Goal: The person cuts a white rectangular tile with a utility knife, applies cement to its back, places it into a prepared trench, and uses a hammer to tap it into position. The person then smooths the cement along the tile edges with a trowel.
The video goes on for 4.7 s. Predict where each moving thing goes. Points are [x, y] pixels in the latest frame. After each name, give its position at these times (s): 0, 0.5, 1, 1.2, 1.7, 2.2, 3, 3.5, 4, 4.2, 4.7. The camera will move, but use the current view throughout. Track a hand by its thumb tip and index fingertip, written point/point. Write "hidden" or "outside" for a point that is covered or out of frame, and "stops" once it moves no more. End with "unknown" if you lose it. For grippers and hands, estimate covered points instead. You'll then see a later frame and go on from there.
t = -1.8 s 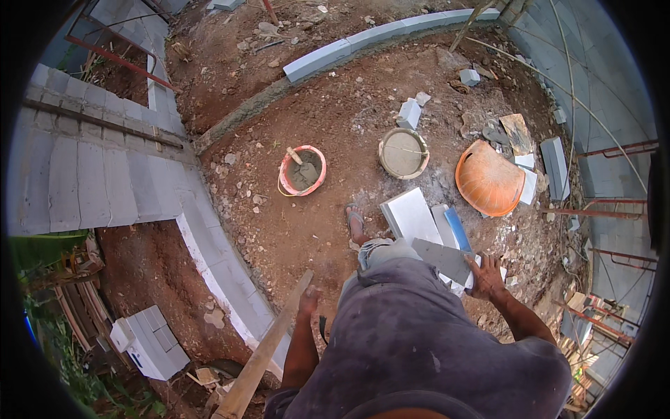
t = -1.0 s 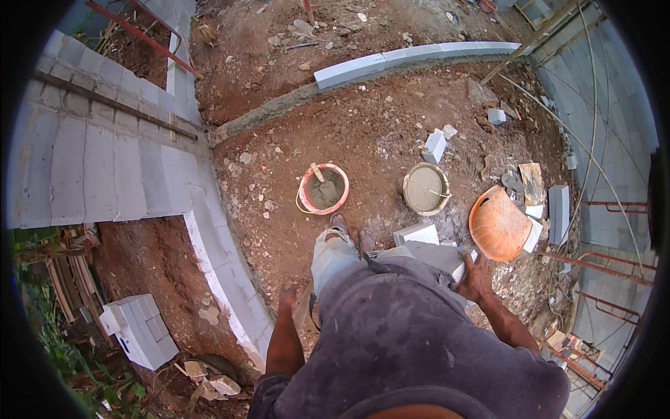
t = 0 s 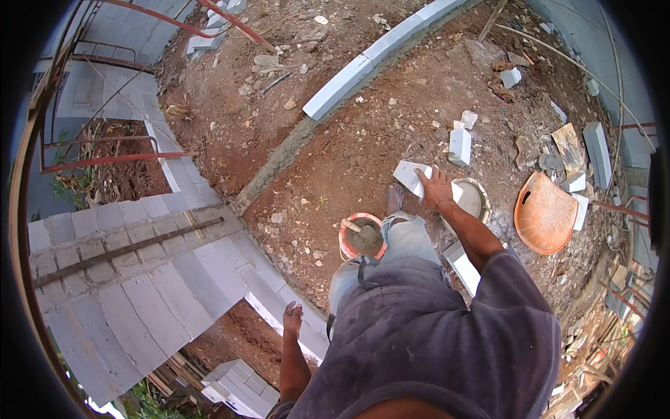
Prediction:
white rectangular block: [421, 181] [432, 174] [414, 156] [417, 160] [414, 158] [417, 163] [421, 168] [424, 171] [437, 181] [442, 181] [438, 177]
wooden-handled trowel: [361, 230] [361, 230] [361, 230] [361, 230] [358, 231] [352, 301] [442, 225] [458, 217] [461, 229] [471, 231] [446, 187]
left hand: [300, 304]/[294, 300] [385, 195]/[385, 158] [389, 156]/[407, 123] [393, 154]/[409, 122] [397, 143]/[409, 113] [400, 147]/[410, 118] [391, 172]/[415, 138] [398, 179]/[414, 143] [410, 187]/[430, 152] [416, 187]/[437, 155] [411, 182]/[433, 150]
right hand: [425, 199]/[419, 170] [425, 182]/[421, 160] [399, 267]/[409, 275] [348, 255]/[348, 261] [348, 221]/[345, 226] [351, 270]/[344, 277] [417, 239]/[424, 240] [446, 224]/[449, 227] [448, 242]/[450, 243] [453, 249]/[459, 247] [458, 225]/[466, 214]

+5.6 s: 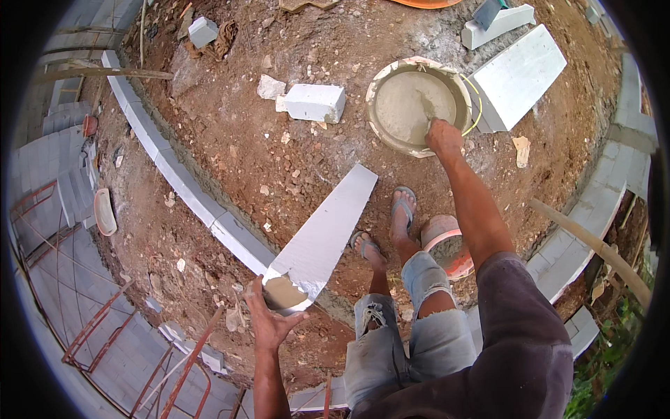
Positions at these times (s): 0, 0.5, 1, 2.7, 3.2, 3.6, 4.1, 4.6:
white rectangular block: [319, 239] [306, 247] [307, 254] [318, 262] [318, 257] [320, 253] [321, 249] [322, 255]
wooden-handled trowel: [429, 113] [403, 165] [314, 252] [329, 320] [381, 198] [378, 204] [374, 221] [440, 144]
left hand: [310, 317]/[258, 279] [293, 318]/[249, 278] [283, 332]/[240, 301] [304, 338]/[263, 306] [298, 342]/[255, 311] [298, 339]/[256, 312] [302, 333]/[258, 304] [316, 325]/[265, 289]
right hand: [436, 131]/[441, 126] [441, 198]/[436, 186] [367, 231]/[358, 220] [378, 316]/[375, 313] [394, 206]/[391, 200] [393, 223]/[394, 212] [391, 244]/[389, 239] [462, 187]/[465, 164]

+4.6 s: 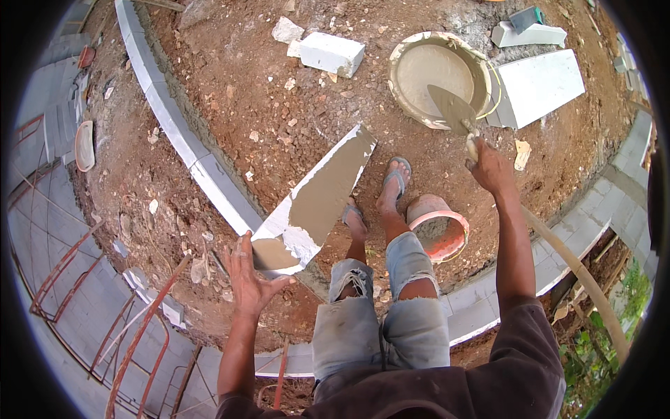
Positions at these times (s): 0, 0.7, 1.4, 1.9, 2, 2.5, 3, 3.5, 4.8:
white rectangular block: [314, 204] [307, 224] [338, 210] [339, 374] [329, 373] [307, 394] [318, 363] [292, 324] [290, 279]
wooden-handled trowel: [459, 117] [390, 153] hidden hidden hidden hidden hidden hidden hidden
left hand: [295, 282]/[245, 234] [354, 271]/[285, 233] [362, 236]/[310, 200] [371, 308]/[294, 296] [366, 314]/[298, 304] [335, 380]/[297, 381] [342, 364]/[313, 365] [309, 323]/[285, 327] [302, 275]/[280, 277]
right hand: [471, 165]/[477, 145] [358, 249]/[310, 232] [408, 217]/[344, 207] outside outside [328, 411]/[307, 411] [313, 355]/[312, 367] [283, 311]/[285, 326] [286, 259]/[281, 276]

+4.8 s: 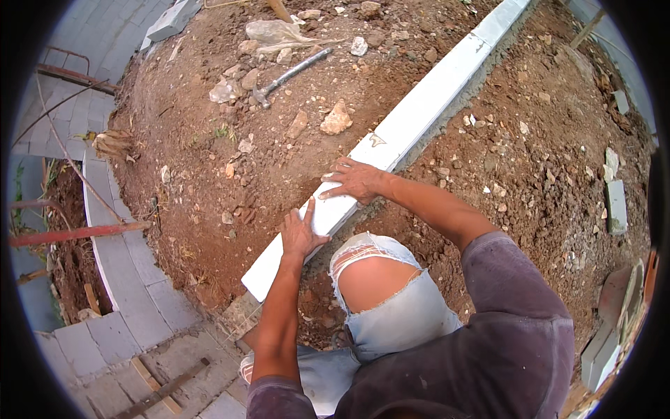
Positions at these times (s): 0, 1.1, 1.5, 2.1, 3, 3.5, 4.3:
left hand: [329, 241]/[311, 196] [268, 278]/[252, 271] [267, 272]/[254, 266] [269, 281]/[245, 267] [268, 283]/[243, 272] [271, 279]/[237, 269] [363, 208]/[330, 180]
right hand: [361, 202]/[322, 200] [372, 185]/[341, 160] [374, 180]/[341, 155] [384, 159]/[395, 131] [355, 176]/[384, 174] [412, 149]/[448, 140] [328, 65]/[313, 52]

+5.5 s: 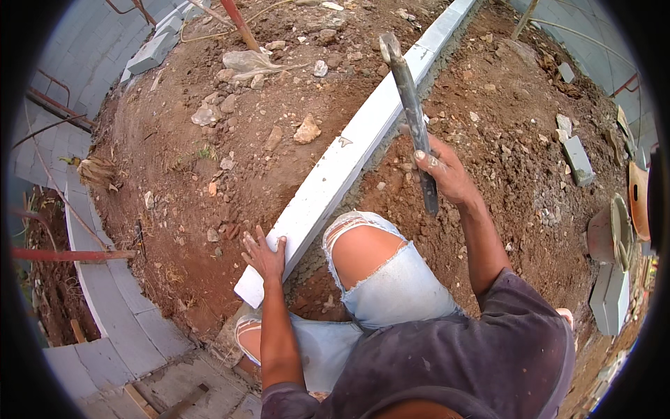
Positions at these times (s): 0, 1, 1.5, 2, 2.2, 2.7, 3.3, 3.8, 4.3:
white rectangular block: [298, 217] [297, 220] [303, 222] [299, 226] [296, 224] [296, 225] [290, 232] stops
metal claw hammer: [411, 110] [347, 168] [329, 181] [302, 225] [270, 212] [248, 225] [249, 190] [249, 203] [256, 242]
left hand: [285, 239]/[255, 227] [291, 254]/[254, 241] [260, 275]/[233, 289] [254, 285]/[246, 287] [254, 285]/[247, 288] [255, 282]/[244, 283] [257, 282]/[247, 283] [260, 284]/[254, 285] [260, 285]/[256, 285]
right hand: [415, 151]/[407, 140] [365, 198]/[371, 194] [351, 212]/[356, 196] [328, 220]/[335, 206] [305, 217]/[316, 211] [282, 229]/[292, 221] [275, 223]/[281, 220] [280, 239]/[274, 230] [283, 252]/[287, 235]

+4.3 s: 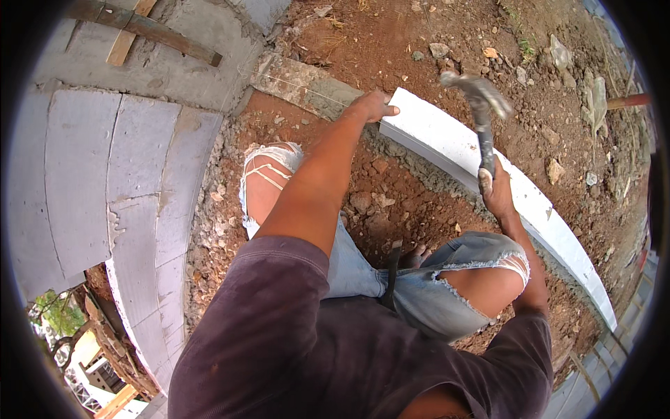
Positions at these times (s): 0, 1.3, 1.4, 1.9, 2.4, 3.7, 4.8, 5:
white rectangular block: [469, 151] [471, 166] [474, 164] [475, 166] [482, 167] [480, 169] [472, 166] [470, 160]
metal claw hammer: [484, 131] [562, 245] [546, 261] [510, 222] [524, 238] [537, 259] [492, 184] [531, 176]
left hand: [396, 113]/[388, 105] [434, 167]/[466, 141] [435, 166]/[469, 140] [443, 178]/[467, 137] [467, 187]/[495, 158] [463, 189]/[491, 159] [427, 102]/[408, 95] [425, 103]/[406, 97]
right hand: [476, 167]/[484, 164] [518, 265]/[521, 259] [517, 261]/[517, 259] [498, 265]/[497, 265] [506, 268]/[504, 269] [508, 270]/[508, 275] [503, 214]/[510, 214] [508, 204]/[508, 204]

